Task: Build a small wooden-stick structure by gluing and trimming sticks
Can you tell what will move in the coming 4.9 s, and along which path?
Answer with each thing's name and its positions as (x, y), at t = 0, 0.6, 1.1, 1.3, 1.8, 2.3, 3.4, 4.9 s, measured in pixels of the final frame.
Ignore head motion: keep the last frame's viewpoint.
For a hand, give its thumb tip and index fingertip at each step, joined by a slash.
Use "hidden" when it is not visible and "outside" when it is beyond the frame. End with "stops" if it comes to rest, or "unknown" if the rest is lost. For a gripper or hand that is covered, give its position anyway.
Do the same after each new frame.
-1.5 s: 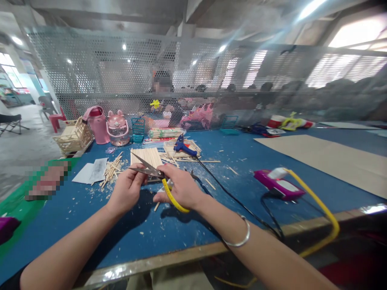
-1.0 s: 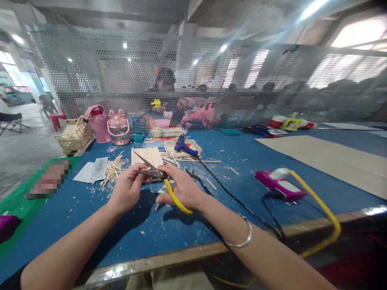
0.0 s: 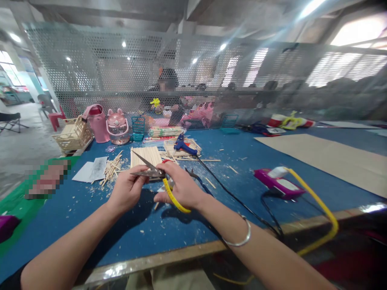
scissors with yellow and red handles: (165, 180) (165, 180) (165, 179) (170, 172) (164, 179) stops
left hand: (147, 172)/(152, 175) (147, 175)/(151, 181) (149, 173)/(149, 182) (148, 169)/(151, 169) (148, 171)/(152, 172) (147, 172)/(152, 173) (149, 172)/(152, 173) (146, 169)/(149, 172)
right hand: (152, 203)/(154, 169) (152, 204)/(154, 171) (152, 194)/(155, 178) (155, 182)/(158, 169) (151, 199)/(155, 169) (152, 201)/(153, 168) (151, 205)/(153, 173) (153, 191)/(155, 175)

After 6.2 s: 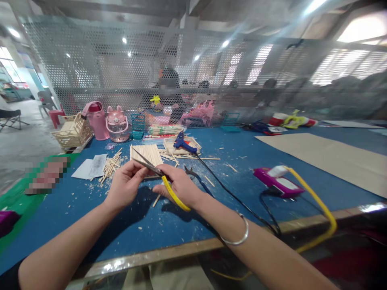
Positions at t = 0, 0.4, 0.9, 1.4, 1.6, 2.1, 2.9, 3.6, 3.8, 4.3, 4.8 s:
scissors with yellow and red handles: (164, 178) (164, 178) (164, 178) (173, 165) (197, 164) (211, 180) (204, 179) stops
blue hot glue gun: (183, 144) (183, 144) (183, 144) (183, 144) (183, 144) (183, 144) (183, 144) (182, 141) (186, 139) (202, 131) (222, 140)
short wooden stick: hidden hidden (145, 169) (151, 168) (156, 173) (162, 182) (154, 166) (160, 173) (148, 164) (139, 160) (116, 146)
left hand: (150, 168)/(148, 171) (148, 169)/(149, 170) (148, 170)/(151, 171) (150, 170)/(156, 166) (155, 173)/(158, 179) (157, 184)/(163, 184) (145, 168)/(149, 170) (154, 175)/(152, 185) (146, 167)/(144, 178) (143, 167)/(138, 172) (125, 153)/(120, 160)
right hand: (150, 190)/(152, 175) (150, 200)/(154, 169) (150, 195)/(154, 173) (163, 172)/(168, 160) (194, 171)/(194, 162) (213, 180)/(210, 175) (157, 166)/(159, 170) (184, 148)/(184, 143) (184, 142)/(187, 142) (197, 131)/(196, 136) (211, 143)/(219, 151)

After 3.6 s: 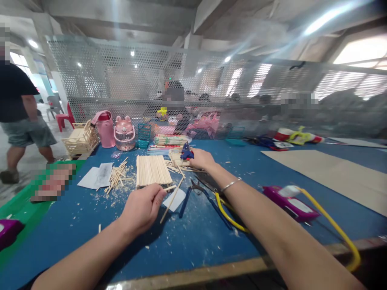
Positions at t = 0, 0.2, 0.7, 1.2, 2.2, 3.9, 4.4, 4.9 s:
blue hot glue gun: (187, 153) (192, 152) (209, 145) (231, 156) (248, 195) (167, 181) (169, 181) (174, 180)
short wooden stick: (169, 188) (157, 179) (148, 173) (125, 158) (131, 170) (130, 166) stops
left hand: (163, 190)/(160, 201) (155, 182)/(152, 193) (152, 181)/(146, 186) (133, 165)/(128, 172) (142, 174)/(135, 180) (133, 170)/(135, 179) (133, 171)/(135, 179) unknown
right hand: (190, 160)/(190, 155) (191, 155)/(193, 155) (204, 144)/(202, 149) (220, 159)/(227, 167) (237, 200)/(241, 204) (167, 188)/(168, 189) (168, 187)/(170, 190) (175, 186)/(181, 195)

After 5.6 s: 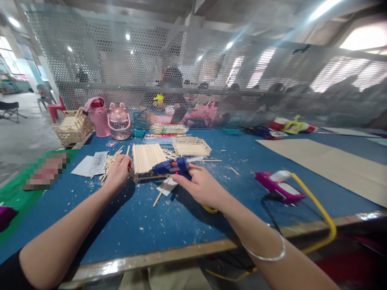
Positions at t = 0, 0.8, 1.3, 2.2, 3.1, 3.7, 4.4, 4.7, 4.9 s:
blue hot glue gun: (174, 167) (180, 166) (192, 166) (193, 166) (189, 167) (179, 167) (178, 167) (192, 166) (205, 140)
short wooden stick: (128, 152) (128, 152) (128, 152) (128, 152) (128, 152) (128, 152) (129, 151) (128, 149) (134, 146)
left hand: (129, 158)/(131, 166) (130, 157)/(132, 166) (130, 157)/(132, 166) (130, 158)/(132, 164) (129, 158)/(133, 161) (129, 157)/(133, 161) (129, 157)/(133, 161) (127, 155)/(132, 155) (130, 154)/(135, 147)
right hand: (173, 173)/(172, 175) (178, 172)/(178, 175) (191, 171)/(195, 180) (192, 171)/(194, 179) (185, 173)/(184, 174) (178, 173)/(176, 171) (179, 173)/(178, 174) (193, 172)/(189, 166) (205, 149)/(201, 141)

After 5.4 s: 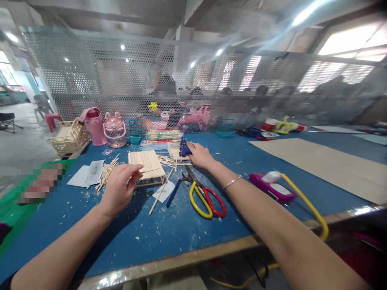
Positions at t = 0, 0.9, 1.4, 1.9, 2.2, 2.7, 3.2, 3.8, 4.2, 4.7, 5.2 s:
left hand: (140, 174)/(144, 168) (122, 161)/(122, 159) (132, 172)/(129, 176) (133, 172)/(129, 177) (137, 174)/(135, 175) (136, 175)/(135, 177) (133, 174)/(128, 179) (141, 176)/(141, 177) (139, 174)/(140, 175) (132, 169)/(126, 183) (136, 169)/(133, 178)
right hand: (190, 154)/(187, 148) (164, 170)/(162, 171) (163, 173)/(161, 175) (162, 174)/(159, 176) (167, 171)/(160, 168) (165, 174)/(162, 176) (163, 173)/(160, 176) (169, 172)/(166, 174) (166, 173)/(163, 176) (170, 171)/(169, 176) (166, 180)/(165, 184)

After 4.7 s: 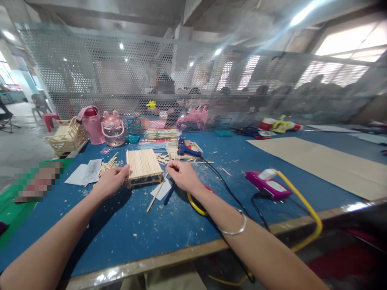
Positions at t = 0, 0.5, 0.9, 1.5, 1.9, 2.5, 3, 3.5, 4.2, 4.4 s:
short wooden stick: (146, 175) (146, 175) (142, 170) (130, 178) (119, 193) hidden hidden hidden hidden hidden
wooden stick platform: (144, 165) (144, 165) (142, 164) (140, 169) (143, 180) (134, 172) (135, 170) (134, 169) (135, 173) (135, 175)
long wooden stick: (157, 193) (157, 193) (157, 193) (157, 193) (157, 193) (157, 193) (164, 191) (165, 192) (159, 197) (166, 188)
left hand: (131, 167)/(125, 181) (134, 167)/(132, 176) (128, 166)/(129, 169) (123, 166)/(126, 168) (122, 169)/(130, 166) (95, 145)/(101, 144) (142, 186)/(152, 171) (128, 180)/(145, 174) (143, 188)/(144, 190) (146, 190)/(143, 195)
right hand: (168, 169)/(167, 174) (164, 177)/(163, 182) (153, 220)/(147, 206) (167, 170)/(167, 153) (172, 176)/(170, 181) (156, 172)/(155, 180) (164, 193)/(162, 196) (162, 199)/(161, 201) (148, 207)/(155, 204) (160, 200)/(158, 200)

